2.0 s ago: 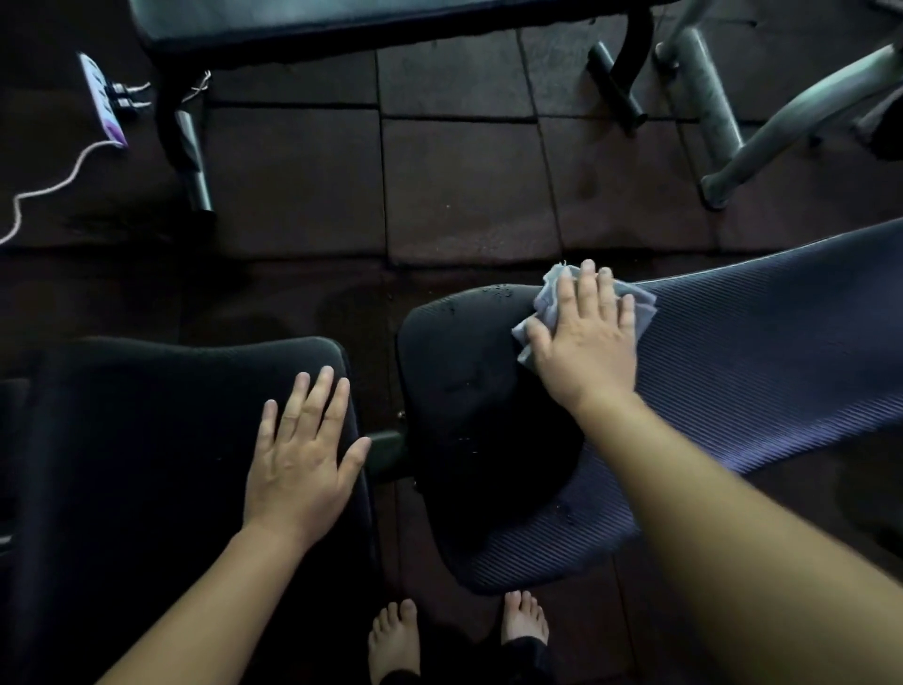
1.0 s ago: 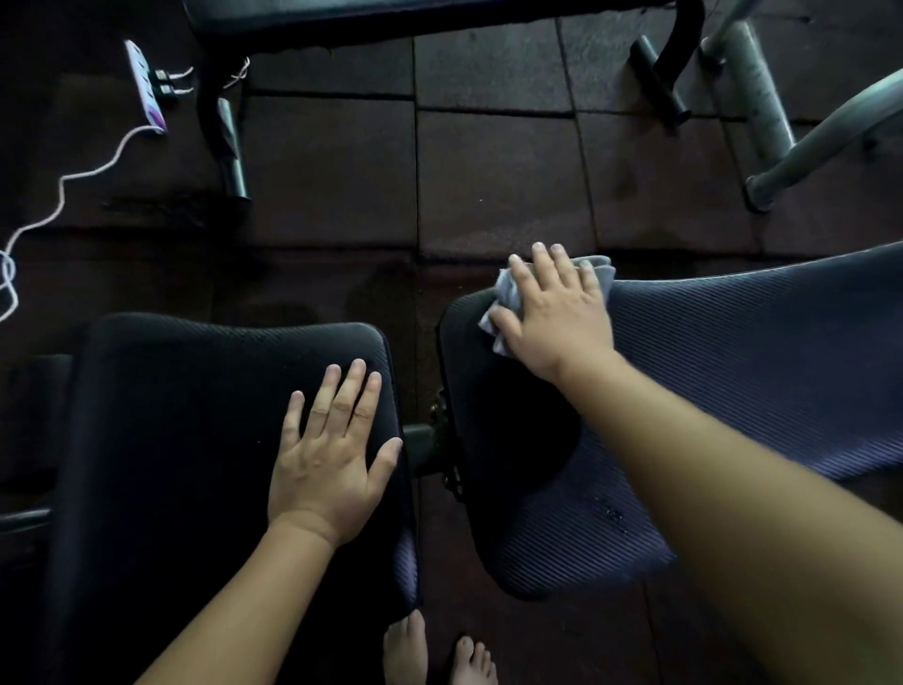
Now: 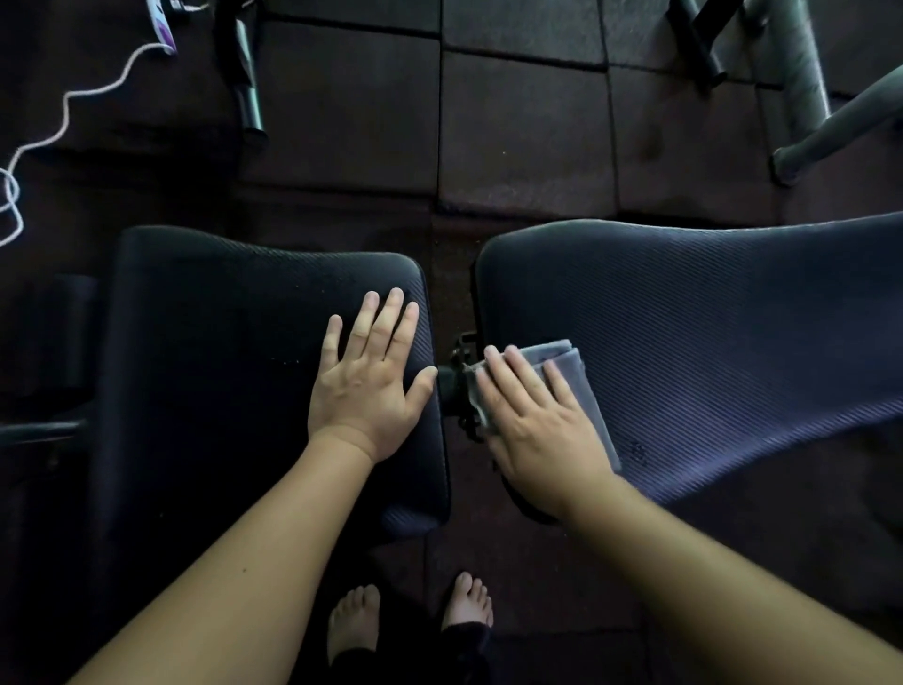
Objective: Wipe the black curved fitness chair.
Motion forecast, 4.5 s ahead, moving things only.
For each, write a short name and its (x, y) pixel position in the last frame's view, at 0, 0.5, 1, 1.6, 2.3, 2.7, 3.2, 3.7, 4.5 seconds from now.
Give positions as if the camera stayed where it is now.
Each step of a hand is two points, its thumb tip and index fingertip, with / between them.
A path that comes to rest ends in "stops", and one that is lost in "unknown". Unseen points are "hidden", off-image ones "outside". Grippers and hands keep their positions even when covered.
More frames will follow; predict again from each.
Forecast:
folded gray cleaning cloth: (543, 410) (559, 467) (569, 436) (623, 442) (820, 312) (608, 369) (443, 338) (374, 295) (330, 415)
left hand: (428, 366)/(403, 304) (427, 365)/(404, 303) (428, 365)/(403, 305) (427, 365)/(400, 305) (427, 365)/(401, 305) (428, 367)/(402, 306) (360, 370)/(336, 308) (242, 379)/(221, 315) (242, 379)/(221, 317)
right hand: (492, 428)/(489, 368) (507, 487)/(506, 420) (506, 450)/(533, 381) (573, 445)/(607, 383) (756, 288)/(825, 258) (568, 386)/(580, 325) (424, 337)/(435, 287) (313, 309)/(340, 243) (280, 445)/(294, 366)

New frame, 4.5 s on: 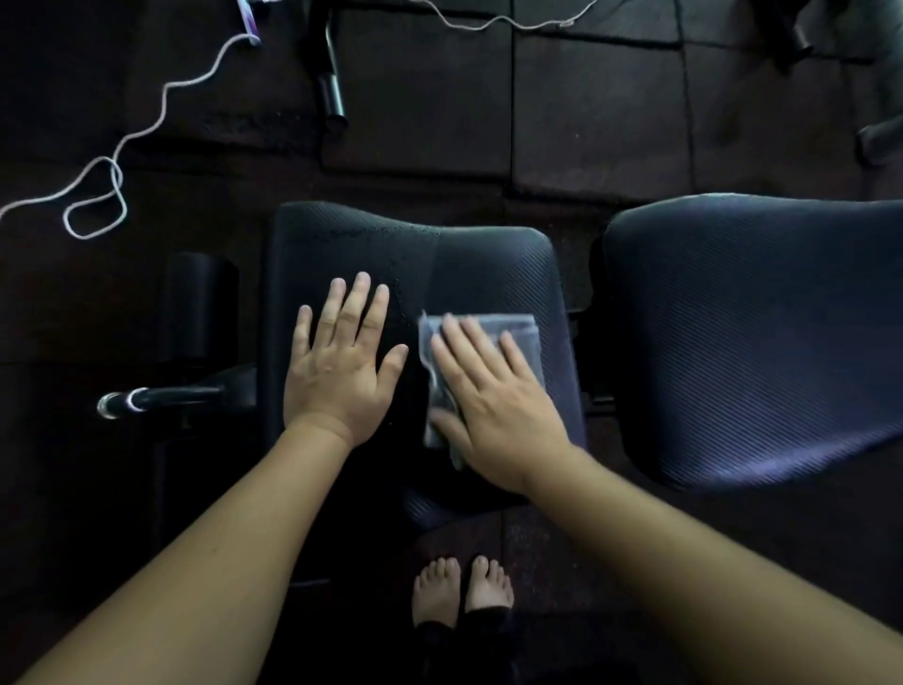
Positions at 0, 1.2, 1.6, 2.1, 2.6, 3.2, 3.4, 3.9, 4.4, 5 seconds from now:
folded gray cleaning cloth: (481, 380) (537, 353) (458, 285) (396, 258) (315, 237) (286, 292) (289, 236) (274, 308) (281, 385) (283, 397)
left hand: (397, 344)/(374, 287) (399, 344)/(375, 287) (401, 348)/(375, 288) (307, 347)/(294, 288) (272, 369)/(257, 308) (261, 418)/(253, 355) (260, 443)/(251, 377) (264, 481)/(252, 401) (260, 541)/(252, 449) (260, 557)/(253, 471)
right hand: (436, 406)/(445, 333) (493, 379)/(508, 310) (408, 303)/(424, 243) (344, 272)/(367, 209) (262, 259)/(273, 196) (243, 336)/(241, 252) (248, 280)/(248, 195) (237, 354)/(232, 268) (246, 427)/(240, 342) (245, 440)/(246, 354)

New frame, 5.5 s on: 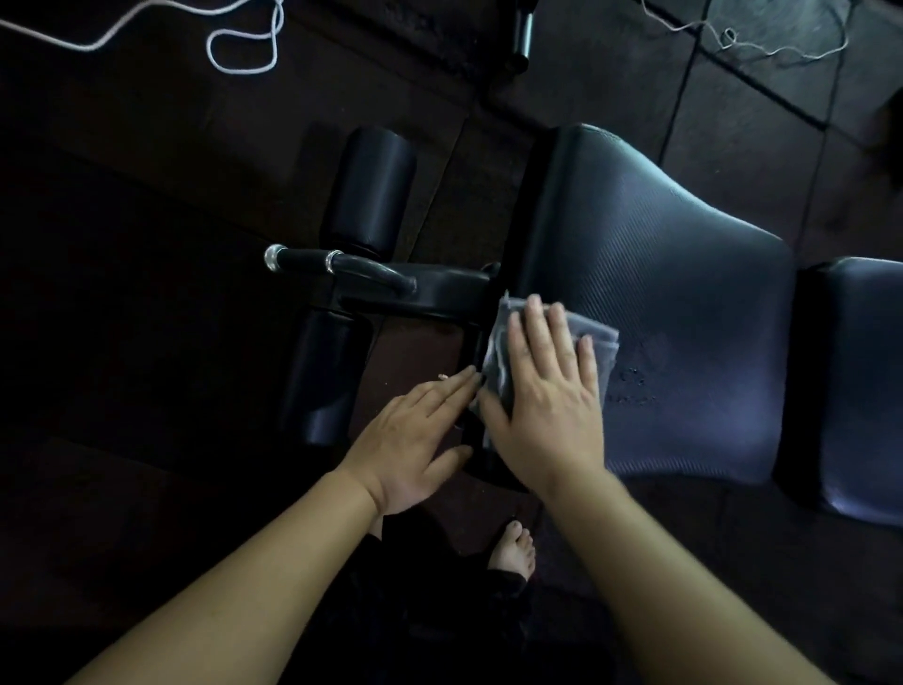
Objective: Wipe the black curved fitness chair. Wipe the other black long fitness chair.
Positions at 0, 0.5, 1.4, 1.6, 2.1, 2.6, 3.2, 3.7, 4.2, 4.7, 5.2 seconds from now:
folded gray cleaning cloth: (547, 367) (595, 350) (743, 388) (651, 403) (625, 305) (583, 331) (572, 394) (664, 375) outside hidden hidden
left hand: (469, 448)/(476, 370) (506, 432)/(502, 357) (530, 430)/(526, 353) (541, 415)/(535, 337) (535, 406)/(517, 333) (511, 412)/(490, 345) (477, 432)/(473, 366) (565, 420)/(566, 346) outside/(892, 218) outside unknown
right hand: (486, 387)/(522, 315) (537, 358)/(586, 294) (700, 366)/(757, 349) (595, 406)/(637, 343) (565, 320)/(605, 251) (519, 354)/(562, 275) (502, 412)/(551, 337) (691, 399)/(679, 338) outside unknown

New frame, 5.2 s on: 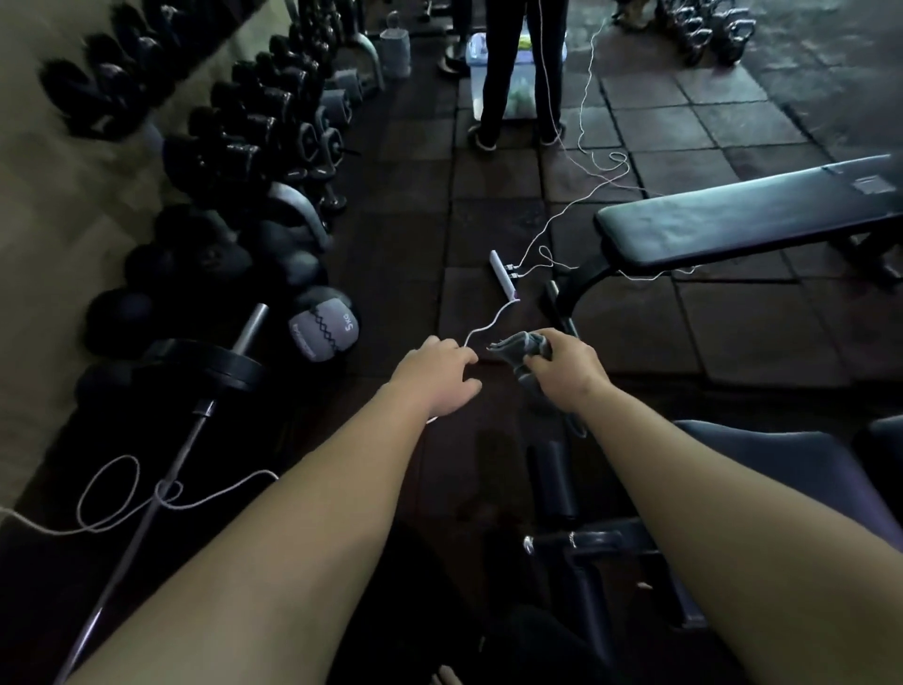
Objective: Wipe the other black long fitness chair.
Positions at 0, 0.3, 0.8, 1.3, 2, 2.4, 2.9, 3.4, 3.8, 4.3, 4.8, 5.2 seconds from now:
folded gray cleaning cloth: (522, 353) (535, 275) (633, 176) (798, 159) outside outside outside (870, 169) (857, 165) (853, 166) (854, 169) (884, 192)
left hand: (477, 379)/(474, 356) (496, 295)/(496, 281) (587, 178)/(592, 174) (739, 155)/(749, 156) outside outside outside/(896, 116) (844, 182)/(825, 172) stops
right hand: (530, 355)/(526, 340) (535, 277)/(535, 268) (634, 177)/(636, 175) (804, 160)/(804, 156) outside outside outside (860, 175)/(849, 168) (842, 167)/(835, 159) (839, 170)/(834, 161) (842, 173)/(835, 164) (871, 197)/(860, 188)

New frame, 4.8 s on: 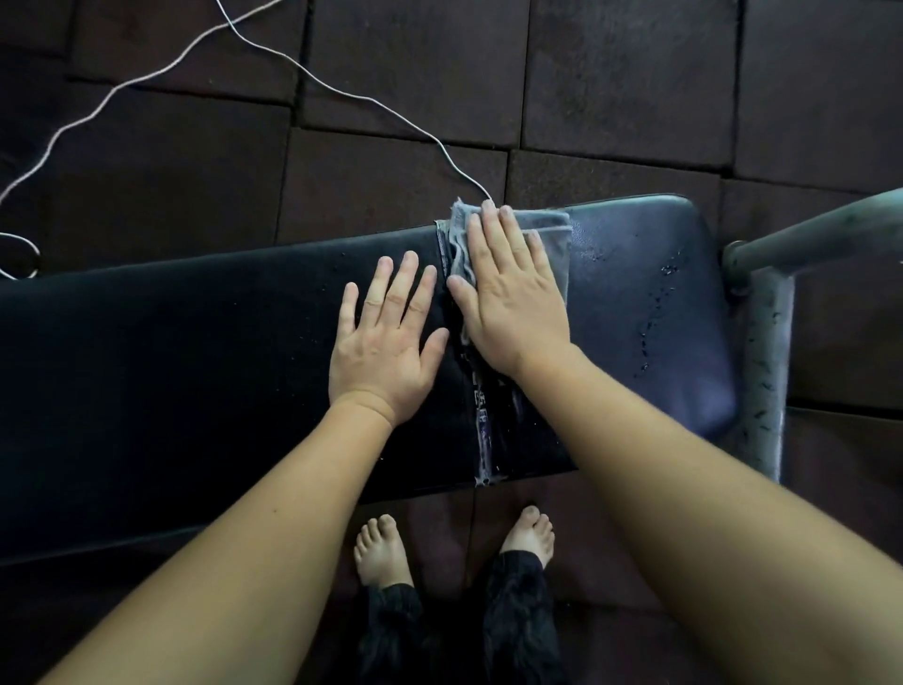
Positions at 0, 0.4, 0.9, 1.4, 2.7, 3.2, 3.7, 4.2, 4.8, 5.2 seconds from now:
folded gray cleaning cloth: (508, 261) (523, 383) (654, 239) (616, 222) (604, 221) (637, 375) (655, 374) (573, 263) (408, 279) (360, 341)
left hand: (438, 329)/(421, 269) (437, 326)/(420, 265) (436, 329)/(420, 269) (436, 326)/(419, 267) (436, 328)/(419, 268) (436, 327)/(419, 268) (437, 327)/(418, 267) (419, 329)/(401, 262) (269, 333)/(245, 273) (269, 337)/(247, 276)
right hand: (458, 278)/(480, 220) (475, 401)/(490, 340) (604, 239)/(638, 190) (570, 213)/(591, 167) (556, 223)/(565, 181) (576, 392)/(614, 330) (597, 390)/(636, 328) (539, 268)/(557, 218) (343, 287)/(371, 219) (316, 368)/(323, 292)

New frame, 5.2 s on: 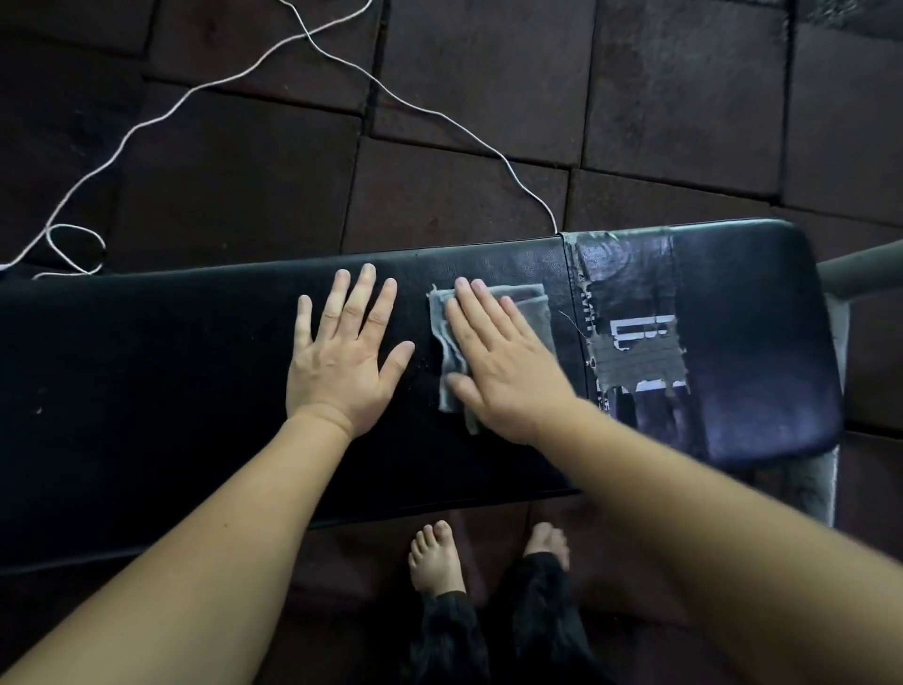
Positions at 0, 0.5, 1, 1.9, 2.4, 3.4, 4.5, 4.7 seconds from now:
folded gray cleaning cloth: (492, 347) (495, 342) (486, 353) (473, 307) (506, 347) (515, 307) (363, 354) (310, 303)
left hand: (404, 340)/(382, 279) (402, 339)/(383, 280) (402, 343)/(382, 280) (323, 389)/(307, 325) (322, 388)/(307, 324) (322, 385)/(306, 322) (165, 385)/(148, 319) (166, 387)/(152, 323)
right hand: (450, 372)/(456, 298) (447, 367)/(452, 294) (439, 380)/(449, 302) (417, 306)/(472, 252) (447, 347)/(499, 291) (463, 307)/(507, 247) (309, 366)/(344, 296) (250, 300)/(302, 240)

